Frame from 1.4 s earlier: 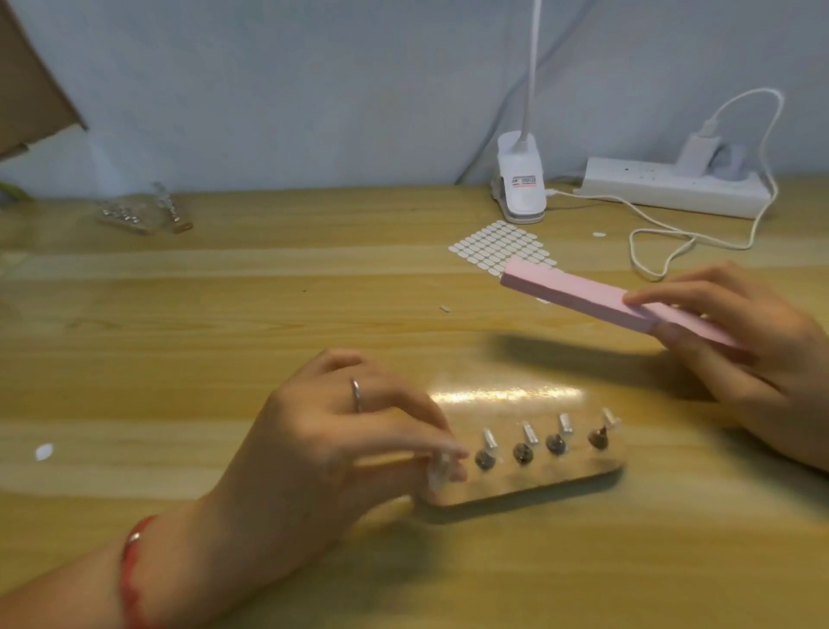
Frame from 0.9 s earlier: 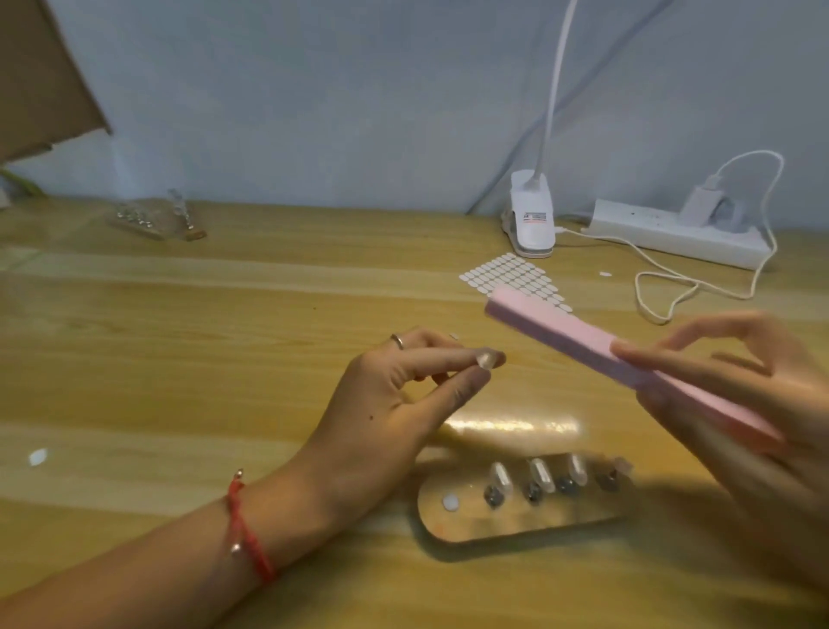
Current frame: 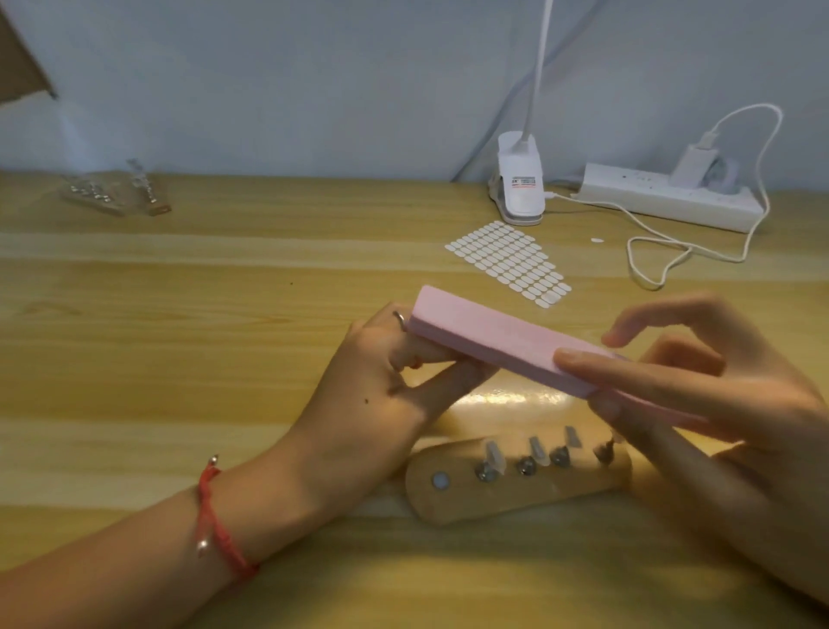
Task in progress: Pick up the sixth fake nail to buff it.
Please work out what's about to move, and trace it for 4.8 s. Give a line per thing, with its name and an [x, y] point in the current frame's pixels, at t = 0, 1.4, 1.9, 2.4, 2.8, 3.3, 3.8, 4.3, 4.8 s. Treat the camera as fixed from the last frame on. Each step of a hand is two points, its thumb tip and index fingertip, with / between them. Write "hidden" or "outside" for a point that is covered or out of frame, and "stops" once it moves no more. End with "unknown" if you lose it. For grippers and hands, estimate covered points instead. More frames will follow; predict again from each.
pink nail buffer block: [560, 361] [583, 350] [602, 338] [624, 325] [643, 313] [554, 264] [506, 266] [515, 268] [540, 271]
pearly fake nail on metal holder: hidden hidden hidden hidden [465, 312] [462, 330] hidden hidden hidden
right hand: [601, 398]/[563, 343] [615, 373]/[582, 323] unknown

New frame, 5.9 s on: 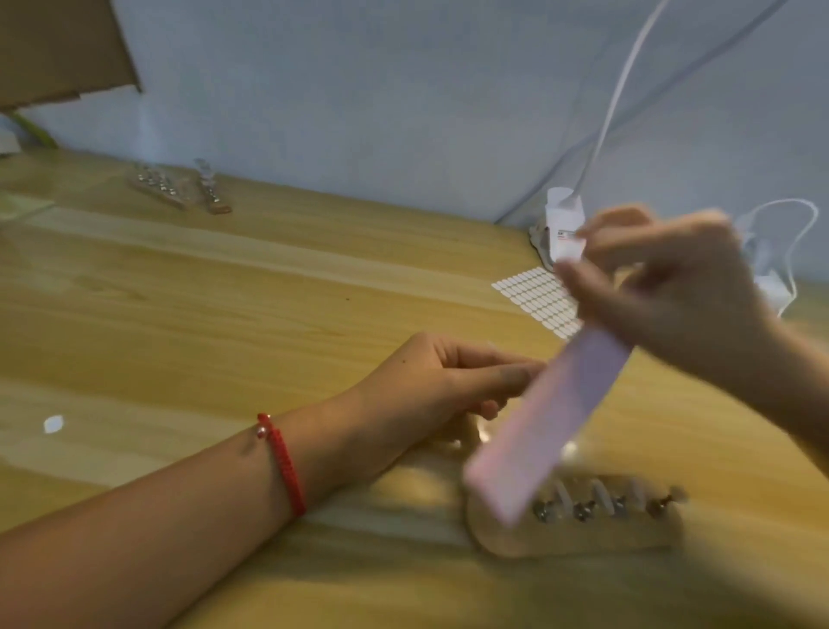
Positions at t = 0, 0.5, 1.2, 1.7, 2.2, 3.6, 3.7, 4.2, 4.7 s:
pink nail buffer block: [573, 389] [541, 436] [708, 293] hidden hidden [631, 416] stops
left hand: [545, 394]/[561, 385] [556, 377]/[568, 381] [530, 345]/[555, 345] unknown
right hand: [564, 251]/[585, 304] [530, 306]/[556, 349] [772, 251]/[671, 278] unknown

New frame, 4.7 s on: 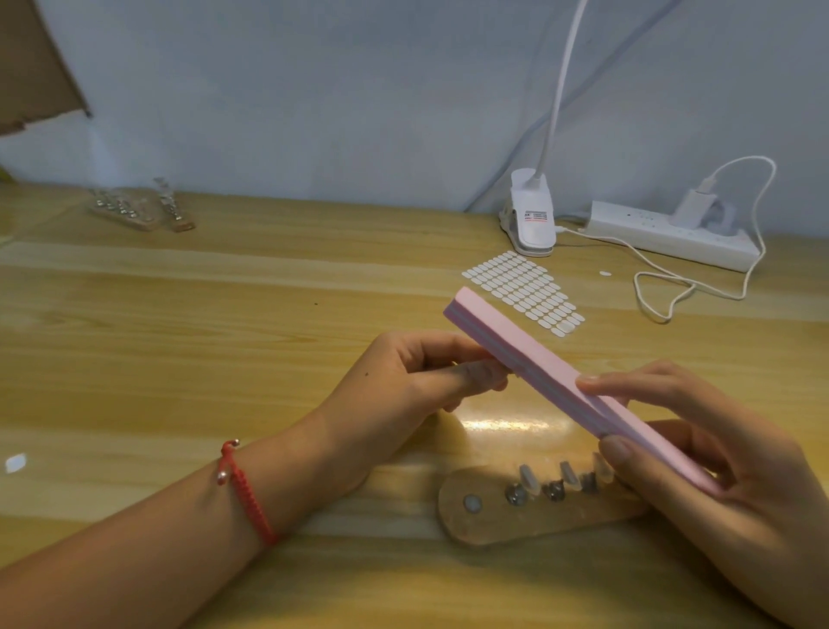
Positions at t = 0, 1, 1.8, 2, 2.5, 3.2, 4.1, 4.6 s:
pink nail buffer block: [580, 393] [597, 383] [594, 382] [581, 387] [592, 384] [585, 390] [580, 394] [592, 383]
left hand: [504, 372]/[530, 362] [509, 367]/[526, 353] [504, 354]/[518, 343] [522, 385]/[536, 365] [507, 361]/[524, 352] [539, 376]/[543, 361] [520, 376]/[543, 381] [513, 377]/[531, 369]
right hand: [609, 444]/[578, 378] [625, 432]/[592, 368] [618, 430]/[585, 370] [610, 433]/[578, 374] [614, 427]/[581, 368] [611, 429]/[576, 374] [609, 434]/[570, 378] [616, 428]/[579, 367]

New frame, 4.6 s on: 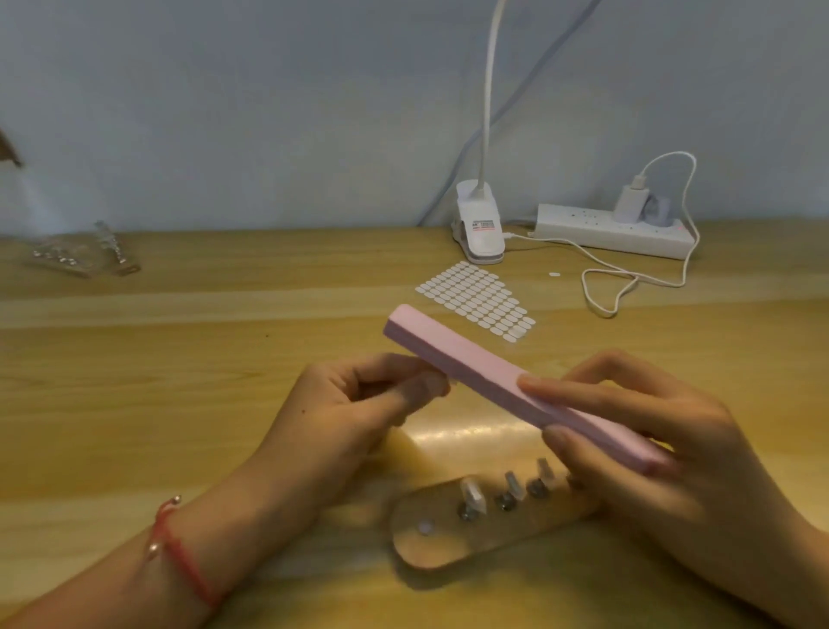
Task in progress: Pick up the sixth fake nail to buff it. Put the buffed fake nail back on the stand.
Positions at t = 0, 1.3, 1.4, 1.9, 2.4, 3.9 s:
pink nail buffer block: [525, 392] [506, 395] [496, 422] [496, 429] [572, 330] [552, 349]
pearly fake nail on metal holder: hidden [431, 350] [461, 381] [454, 409] [410, 338] [478, 488]
left hand: [448, 395]/[470, 383] [452, 391]/[457, 364] [467, 408]/[475, 394] [444, 442]/[464, 444] [417, 363]/[433, 353] [516, 519]/[466, 433]
right hand: [549, 435]/[513, 377] [558, 416]/[527, 370] [554, 421]/[518, 391] [568, 405]/[534, 393] [611, 352]/[596, 316] [592, 376]/[579, 337]

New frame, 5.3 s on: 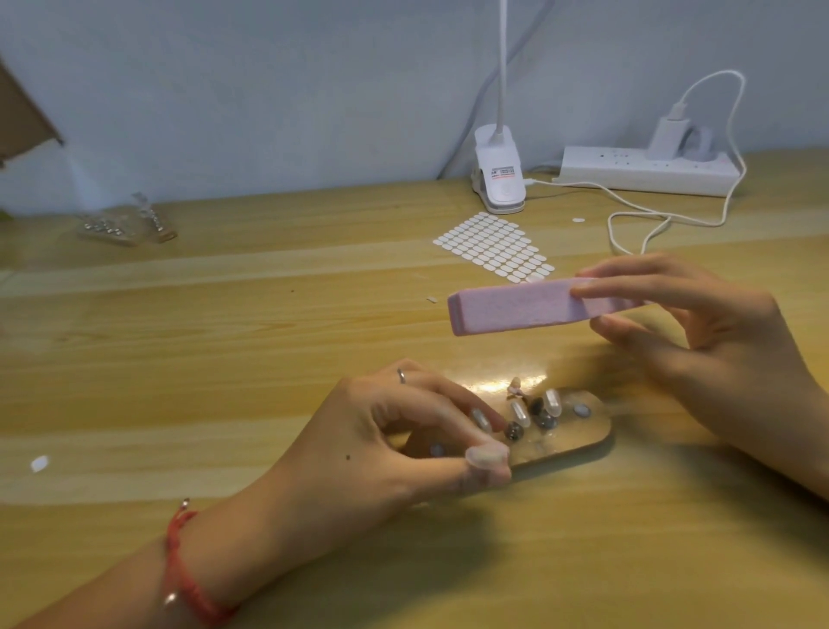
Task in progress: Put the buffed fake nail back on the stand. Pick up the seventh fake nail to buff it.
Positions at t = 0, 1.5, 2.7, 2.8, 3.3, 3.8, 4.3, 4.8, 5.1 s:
pink nail buffer block: [557, 302] [547, 302] [539, 322] [539, 322] [531, 326] [526, 331] [521, 333] stops
pearly fake nail on metal holder: [486, 458] [481, 377] stops
fake nail on bronze holder: [523, 396] [532, 369] stops
wooden nail stand: [510, 436] [501, 400] [501, 401] [501, 401] stops
left hand: [511, 480]/[507, 458] [514, 401]/[506, 385] [515, 401]/[508, 379] [514, 404]/[511, 382] [526, 415]/[513, 383] [514, 414]/[513, 376] [509, 408]/[507, 380] [516, 416]/[507, 389] [511, 411]/[508, 388]
right hand: [599, 323]/[578, 288] [587, 326]/[576, 293] [592, 328]/[569, 307] [596, 330]/[568, 308] [584, 338]/[564, 308] [584, 338]/[562, 315] [578, 343]/[558, 316] [575, 357]/[546, 332] [574, 359]/[543, 333]

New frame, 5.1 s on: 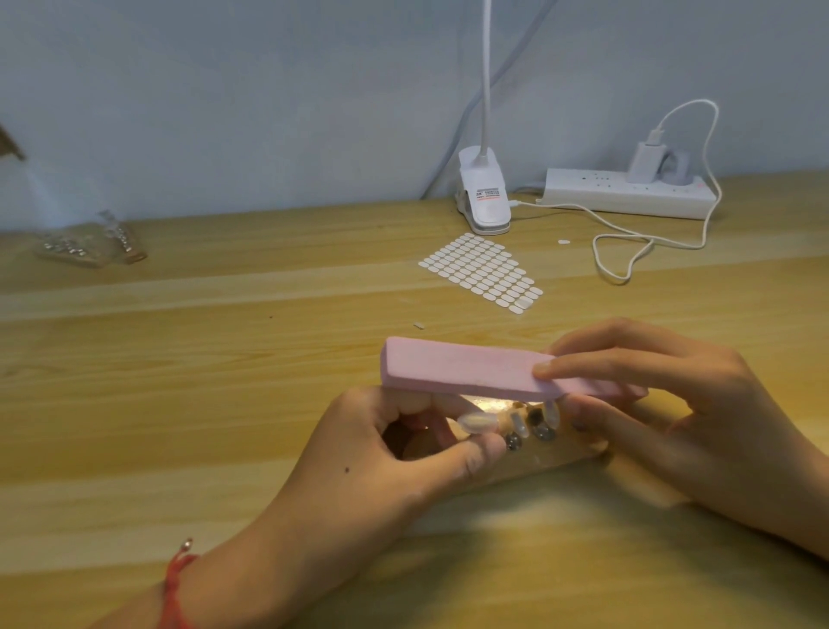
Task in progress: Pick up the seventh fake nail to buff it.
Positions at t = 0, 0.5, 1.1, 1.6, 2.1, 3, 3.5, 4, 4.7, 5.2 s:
left hand: [510, 458]/[504, 429] [507, 450]/[497, 433] [504, 451]/[500, 431] [504, 452]/[502, 434] [508, 455]/[503, 444] stops
right hand: [572, 395]/[537, 366] [558, 397]/[534, 367] [557, 399]/[530, 366] [563, 399]/[530, 370] [562, 401]/[522, 376] [562, 411]/[523, 382] stops

